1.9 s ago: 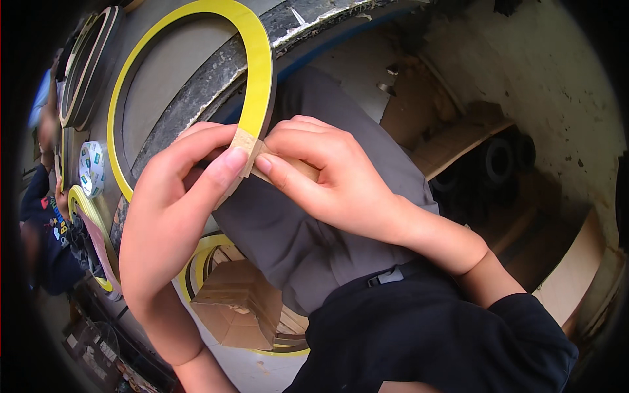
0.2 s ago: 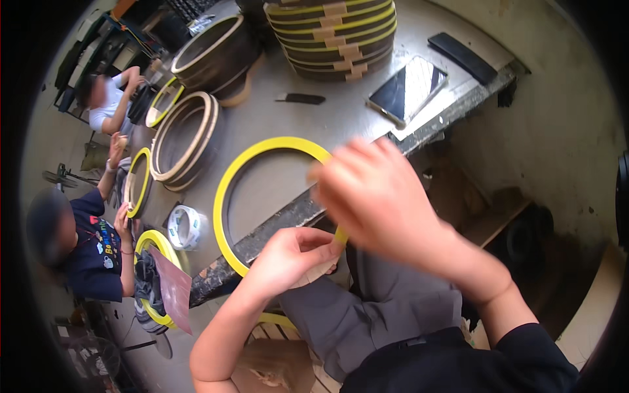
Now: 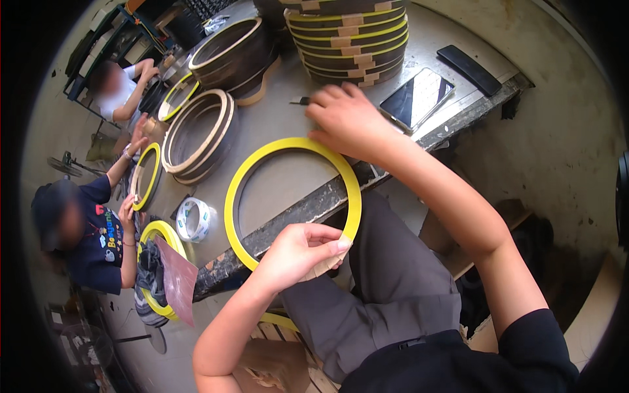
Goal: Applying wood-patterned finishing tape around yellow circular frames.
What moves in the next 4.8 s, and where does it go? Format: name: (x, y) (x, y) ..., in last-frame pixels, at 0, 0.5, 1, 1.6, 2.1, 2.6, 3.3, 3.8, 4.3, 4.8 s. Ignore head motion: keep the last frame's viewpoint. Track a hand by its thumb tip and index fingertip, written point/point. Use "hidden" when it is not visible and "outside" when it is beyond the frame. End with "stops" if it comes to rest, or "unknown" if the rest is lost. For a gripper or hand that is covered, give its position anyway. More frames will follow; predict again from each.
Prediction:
yellow circular frame: (293, 208) (291, 210) (290, 212) (291, 213) (292, 212) (293, 212) (291, 216) (297, 216) (309, 218) (307, 220)
clear Deli tape roll: (196, 219) (196, 219) (196, 219) (196, 219) (196, 219) (196, 219) (196, 219) (324, 281) (370, 293) (364, 297)
left hand: (346, 245)/(346, 245) (340, 239)/(337, 227) (340, 265)/(322, 246) (270, 284)/(259, 252) (348, 303)/(333, 273) (351, 246)/(360, 240) (352, 246)/(361, 251) (350, 258)/(359, 250) (330, 256)/(343, 259) (325, 257)/(338, 261)
right hand: (316, 130)/(315, 113) (339, 235)/(341, 243) (339, 235)/(344, 244) (341, 237)/(346, 245) (352, 238)/(359, 244) (352, 239)/(354, 247) (219, 244)/(216, 227) (388, 288)/(359, 293) (426, 301)/(408, 301) (390, 287)/(372, 279)

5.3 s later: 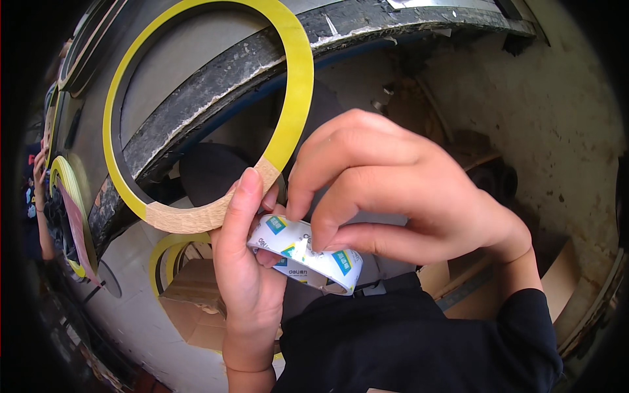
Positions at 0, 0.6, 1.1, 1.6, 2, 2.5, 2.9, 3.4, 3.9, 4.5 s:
yellow circular frame: (207, 112) (208, 111) (204, 112) (203, 116) (203, 116) (205, 120) (206, 122) (206, 123) (201, 125) (205, 118)
clear Deli tape roll: (305, 253) (306, 258) (342, 215) (326, 232) (309, 222) (301, 219) (297, 220) (308, 221) (310, 215) (293, 204)
left hand: (229, 182)/(259, 166) (243, 173)/(264, 185) (243, 172)/(271, 173) (246, 171)/(275, 166) (243, 168)/(271, 173) (212, 181)/(262, 157) (206, 180)/(260, 150) (237, 188)/(264, 153) (250, 183)/(265, 163) (230, 177)/(274, 172)
right hand: (332, 254)/(332, 243) (356, 261)/(351, 257) (355, 221)/(351, 218) (328, 211)/(323, 206) (317, 189)/(302, 194) (289, 173)/(278, 184) (277, 163)/(263, 169) (274, 159)/(257, 153) (284, 178)/(268, 166) (279, 205)/(293, 244)

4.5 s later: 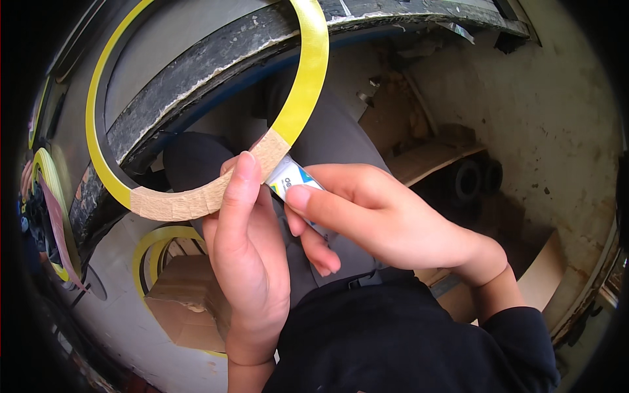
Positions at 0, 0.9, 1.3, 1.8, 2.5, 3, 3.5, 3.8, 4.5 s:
yellow circular frame: (206, 92) (213, 90) (213, 107) (218, 131) (207, 128) (201, 120) (198, 122) (202, 123) (208, 122)
clear Deli tape roll: (299, 189) (266, 144) (256, 143) (229, 155) (229, 146) (187, 155) (188, 144) (222, 185) (360, 226)
left hand: (232, 158)/(279, 154) (228, 173)/(243, 135) (240, 201)/(249, 170) (268, 243)/(256, 208) (262, 222)/(270, 201) (264, 214)/(272, 194) (286, 210)/(268, 185) (298, 209)/(282, 181) (305, 227)/(278, 179)
right hand: (289, 189)/(301, 232) (274, 170)/(272, 195) (274, 194)/(253, 176) (284, 208)/(258, 157) (299, 186)/(273, 151) outside/(230, 103) outside/(134, 133) (220, 40)/(220, 281) (294, 160)/(348, 291)

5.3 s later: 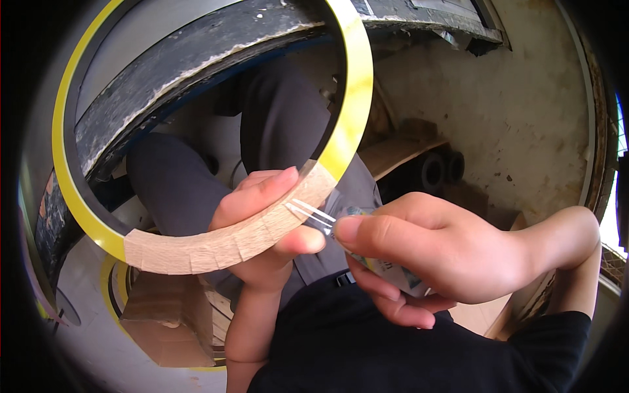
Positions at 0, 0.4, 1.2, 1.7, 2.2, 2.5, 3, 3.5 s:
yellow circular frame: (212, 114) (230, 96) (177, 55) (180, 45) (175, 32) (172, 28) (177, 29) (177, 31)
clear Deli tape roll: (381, 255) (343, 239) (223, 149) (241, 144) (230, 131) (251, 158) (248, 155) (251, 165)
black-handled knife: hidden hidden hidden outside (297, 100) (272, 104) (290, 186) (280, 167)
left hand: (322, 260)/(277, 167) (309, 282)/(269, 177) (169, 205)/(191, 145) (264, 170)/(199, 113) (246, 147)/(198, 93) (231, 136)/(218, 104) (218, 146)/(220, 121) (219, 147)/(224, 134)
right hand: (343, 223)/(393, 297) (316, 206)/(363, 270) (296, 196)/(266, 164) outside (330, 114)/(302, 105) (287, 141)/(256, 131) (289, 177)/(296, 208) (268, 151)/(271, 188)

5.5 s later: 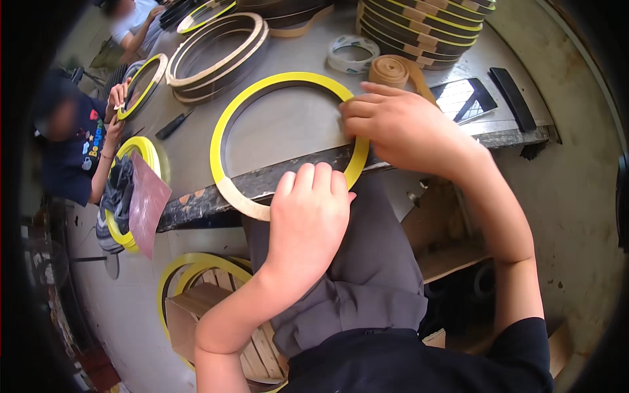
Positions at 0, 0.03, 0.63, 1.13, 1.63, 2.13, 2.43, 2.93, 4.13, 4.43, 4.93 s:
yellow circular frame: (290, 145) (288, 147) (300, 154) (293, 149) stops
wood-patterned tape roll: (389, 72) (389, 72) (389, 72) (389, 72) (388, 75) (397, 276) (381, 296) (369, 302) (344, 281) (346, 293) (348, 282)
left hand: (347, 202)/(333, 191) (342, 208)/(328, 195) (296, 239)/(300, 208) (296, 232)/(297, 200) (297, 239)/(291, 204) (336, 283)/(390, 239) (328, 291)/(366, 247) (323, 282)/(335, 259) (318, 267)/(319, 251) (321, 277)/(314, 269) (330, 274)/(324, 247)
right hand: (377, 137)/(360, 133) (377, 143)/(360, 140) (362, 213)/(345, 184) (340, 212)/(330, 192) (380, 81)/(397, 59) (390, 324)/(400, 275) (389, 325)/(380, 295) (357, 309)/(346, 283) (347, 303)/(356, 274) (352, 309)/(362, 281) (349, 304)/(345, 256)

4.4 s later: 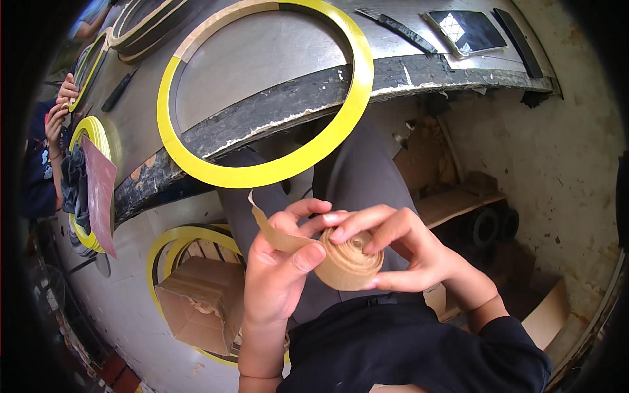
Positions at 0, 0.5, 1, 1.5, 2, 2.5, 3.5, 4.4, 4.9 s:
yellow circular frame: (265, 91) (265, 91) (265, 91) (265, 91) (268, 103) (273, 106) (279, 111) (280, 110) (281, 100)
wood-patterned tape roll: (349, 258) (359, 241) (379, 232) (386, 193) (331, 203) (338, 202) (325, 193) hidden hidden
left hand: (319, 248)/(309, 238) (330, 242)/(319, 206) (359, 243)/(346, 223) (331, 208)/(296, 188) (298, 200)/(284, 173) (305, 198)/(296, 170) (305, 206)/(263, 171) (345, 184)/(332, 154) (342, 172)/(329, 154)
right hand: (363, 284)/(375, 249) (358, 277)/(349, 217) (354, 273)/(357, 219) (370, 203)/(358, 194) (315, 197)/(299, 188) (316, 201)/(294, 179) (312, 189)/(291, 178) (317, 197)/(297, 184) (312, 196)/(292, 182)

